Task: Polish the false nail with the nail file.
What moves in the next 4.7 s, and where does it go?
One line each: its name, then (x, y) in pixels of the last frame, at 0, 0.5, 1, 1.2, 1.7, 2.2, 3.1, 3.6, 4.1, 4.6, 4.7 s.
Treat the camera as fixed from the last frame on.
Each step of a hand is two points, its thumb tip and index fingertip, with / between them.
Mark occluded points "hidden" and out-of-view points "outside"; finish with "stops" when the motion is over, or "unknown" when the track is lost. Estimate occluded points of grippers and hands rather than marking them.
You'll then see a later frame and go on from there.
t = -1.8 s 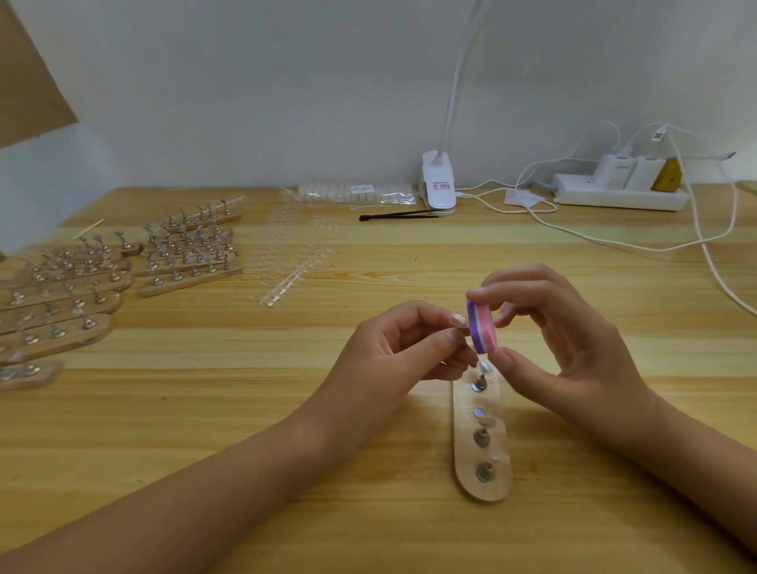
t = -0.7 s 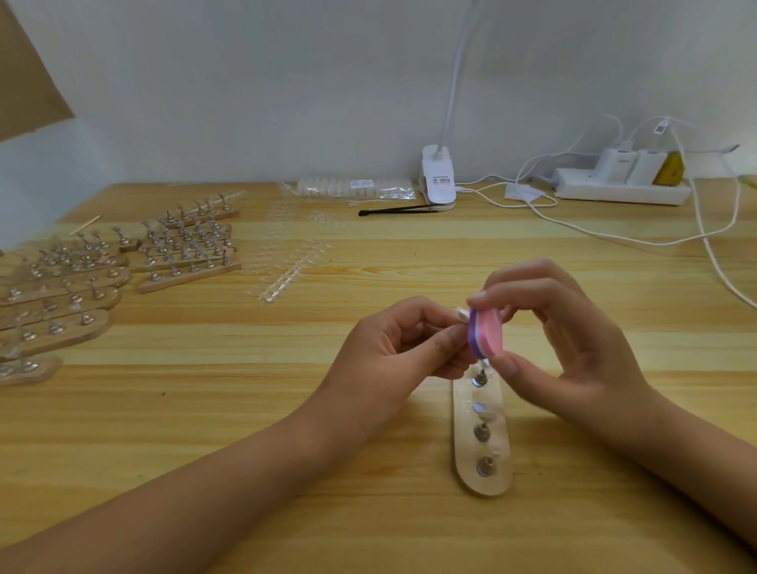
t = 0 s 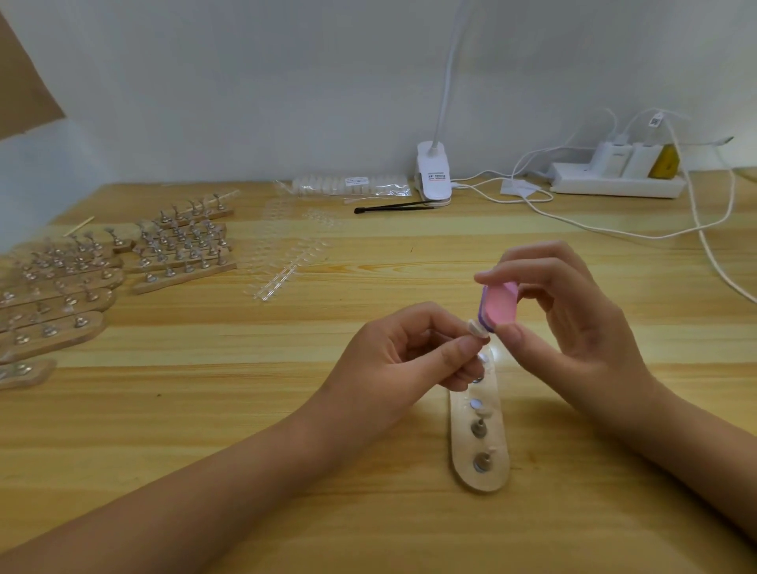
pink and purple nail buffer: (498, 304) (498, 303) (485, 309) (493, 307) (498, 281) (500, 280) (481, 310) (482, 314) (477, 317) (505, 278) (477, 307)
false nail on metal peg: (475, 333) (467, 325) (463, 320) (464, 319) (460, 315) (466, 317) (462, 315) (458, 312) stops
left hand: (474, 344)/(482, 348) (469, 337)/(472, 344) (465, 333)/(471, 338) (464, 332)/(471, 338) (460, 327)/(471, 334) (465, 329)/(481, 326) (464, 329)/(469, 331) (465, 327)/(465, 330) stops
right hand: (495, 320)/(478, 282) (488, 319)/(483, 276) (482, 316)/(472, 279) (490, 318)/(480, 278) (492, 293)/(492, 264) (503, 297)/(495, 251) (480, 326)/(478, 279) (481, 326)/(481, 276) (473, 333)/(474, 282) (497, 297)/(500, 257) (473, 324)/(473, 278)

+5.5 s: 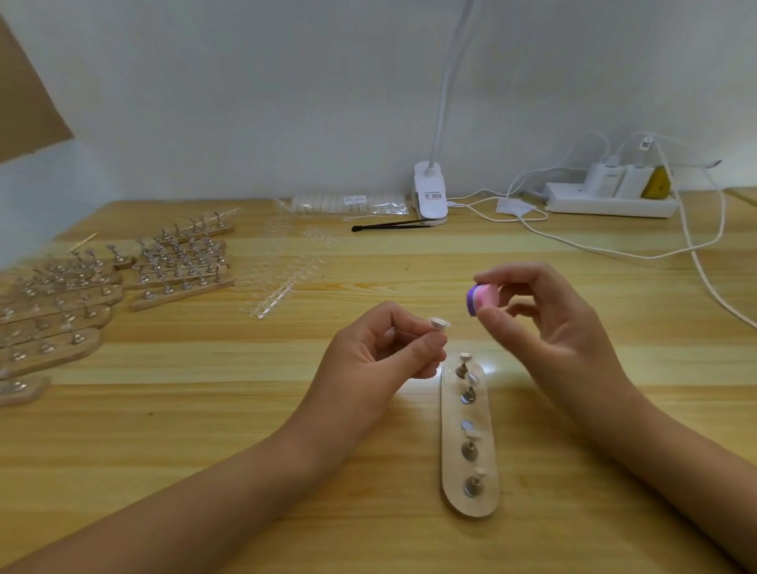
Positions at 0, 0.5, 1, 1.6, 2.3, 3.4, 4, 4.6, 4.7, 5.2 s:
pink and purple nail buffer: (483, 298) (462, 317) (461, 329) (458, 323) (476, 306) (482, 295) (484, 296) (483, 297) (486, 293) (466, 328)
false nail on metal peg: (439, 328) (436, 327) (441, 329) (437, 330) (447, 331) (450, 369) (472, 418) stops
false nail on metal peg: (470, 447) (470, 447) (470, 447) (470, 447) (470, 447) (470, 447) (470, 447) (468, 425) (458, 364) (446, 343)
left hand: (443, 340)/(440, 342) (442, 341)/(437, 343) (447, 345)/(447, 345) (442, 342)/(439, 344) (451, 346)/(446, 345) (459, 380)/(453, 374) (469, 429)/(476, 420) (477, 420)/(473, 429) (469, 375)/(469, 384) (454, 347)/(458, 355)
right hand: (468, 313)/(474, 284) (457, 325)/(455, 304) (463, 340)/(457, 297) (456, 338)/(450, 298) (477, 327)/(478, 282) (487, 314)/(480, 278) (490, 311)/(479, 277) (489, 312)/(478, 279) (495, 307)/(482, 276) (472, 341)/(457, 305)

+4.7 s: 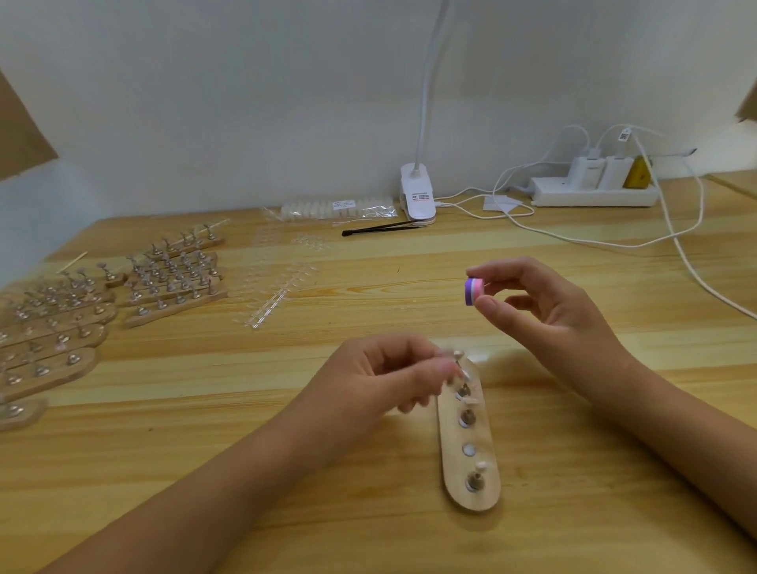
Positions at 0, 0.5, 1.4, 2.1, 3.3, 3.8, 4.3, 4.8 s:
pink and purple nail buffer: (474, 291) (456, 327) (457, 321) (451, 320) (453, 338) (454, 339) (461, 305) (455, 327)
false nail on metal peg: (450, 362) (437, 342) (433, 335) (432, 331) (434, 334) (436, 336) (433, 329) (439, 340)
left hand: (460, 372)/(461, 381) (444, 346)/(449, 353) (436, 340)/(442, 341) (431, 342)/(436, 341) (435, 341)/(446, 340) (435, 345)/(442, 342) (434, 342)/(438, 335) (445, 357)/(444, 353)
right hand: (483, 305)/(469, 275) (462, 339)/(446, 304) (457, 333)/(449, 298) (459, 342)/(450, 295) (459, 351)/(446, 307) (456, 350)/(447, 307) (469, 322)/(457, 284) (462, 344)/(449, 303)

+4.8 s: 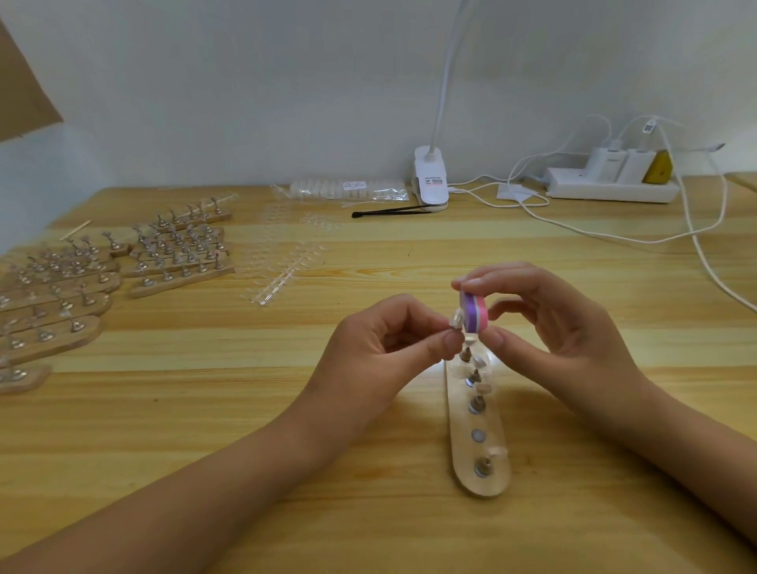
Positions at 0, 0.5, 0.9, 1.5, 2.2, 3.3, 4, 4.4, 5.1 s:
pink and purple nail buffer: (473, 311) (475, 309) (470, 309) (471, 311) (468, 305) (475, 304) (469, 305) (469, 308) (486, 287)
left hand: (462, 341)/(460, 336) (455, 332)/(458, 334) (468, 341)/(471, 340) (467, 335)/(471, 336) (455, 327)/(469, 329) (459, 327)/(463, 334) (460, 326)/(461, 339) (458, 327)/(463, 333) (451, 322)/(462, 328)
right hand: (479, 329)/(468, 287) (482, 319)/(459, 286) (488, 313)/(455, 286) (482, 315)/(454, 291) (478, 308)/(453, 288) (480, 318)/(464, 279) (469, 321)/(460, 288) (474, 324)/(463, 283) (490, 297)/(475, 268)

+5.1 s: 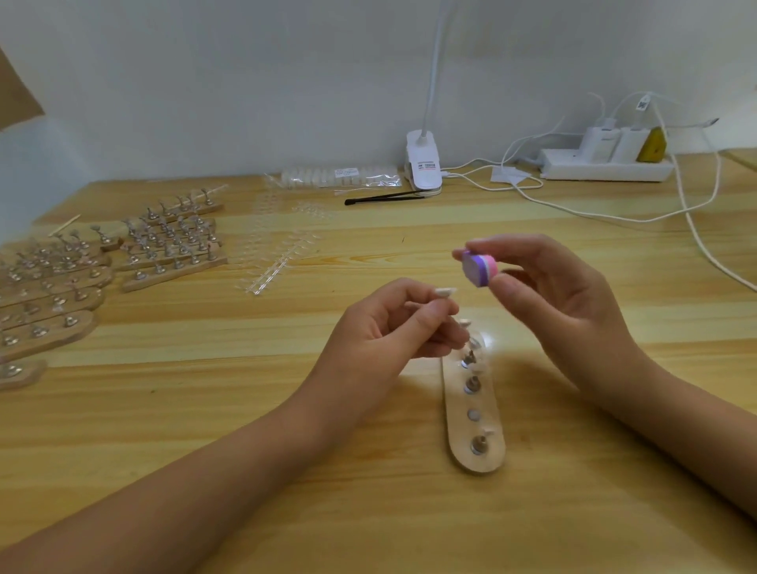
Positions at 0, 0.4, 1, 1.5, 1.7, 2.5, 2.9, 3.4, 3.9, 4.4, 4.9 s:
pink and purple nail buffer: (479, 269) (455, 296) (469, 295) (475, 311) (479, 295) (476, 315) (475, 299) (490, 264) (477, 278) (470, 315) (470, 296)
false nail on metal peg: (445, 296) (441, 299) (447, 301) (454, 307) (454, 305) (456, 308) (452, 303) (444, 290) (451, 295) (452, 305) (444, 297)
left hand: (445, 305)/(456, 310) (435, 306)/(456, 314) (443, 309)/(451, 316) (449, 316)/(450, 320) (451, 313)/(452, 321) (451, 315)/(453, 324) (450, 313)/(450, 321) (437, 298)/(454, 288) (450, 316)/(457, 305) (457, 323)/(466, 317) (446, 313)/(458, 310)
right hand: (483, 279)/(468, 250) (463, 311)/(453, 270) (455, 321)/(472, 279) (468, 324)/(474, 283) (473, 315)/(480, 276) (474, 327)/(479, 284) (471, 319)/(475, 279) (488, 280)/(490, 246) (479, 302)/(487, 247) (470, 327)/(472, 287) (475, 310)/(463, 273)

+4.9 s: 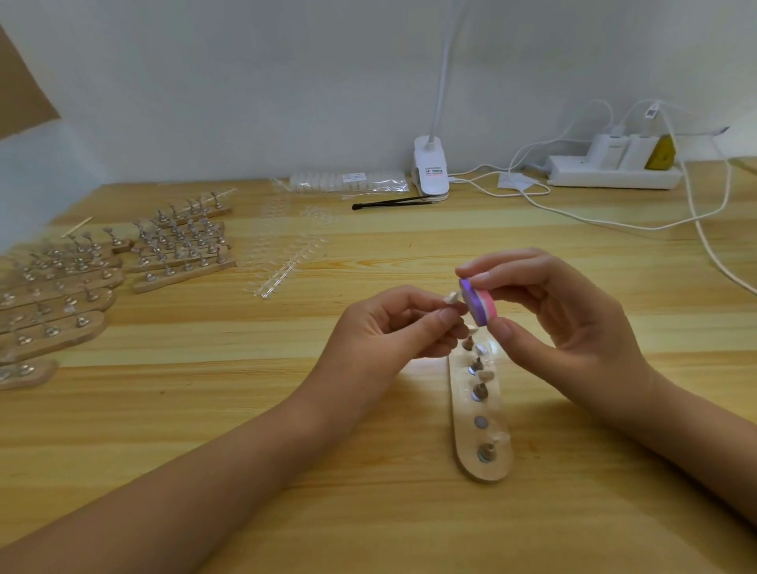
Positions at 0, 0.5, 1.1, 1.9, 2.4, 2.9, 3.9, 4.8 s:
pink and purple nail buffer: (478, 302) (480, 313) (476, 310) (489, 278) (489, 280) (503, 264) (482, 288) hidden
false nail on metal peg: (452, 302) (463, 316) (458, 311) (482, 415) stops
false nail on metal peg: (487, 450) (487, 450) (487, 450) (487, 450) (487, 450) (454, 307) (423, 291) (410, 289)
left hand: (454, 318)/(466, 316) (468, 328)/(480, 325) (460, 327)/(469, 323) (478, 414)/(493, 402) (487, 453)/(500, 426) (452, 311)/(479, 305) (428, 293)/(435, 298) (419, 281)/(428, 293)
right hand: (483, 315)/(471, 279) (480, 327)/(483, 287) (475, 329)/(481, 290) (493, 292)/(494, 259) (492, 294)/(490, 264) (513, 274)/(508, 246) (480, 304)/(473, 276) (449, 342)/(449, 340)

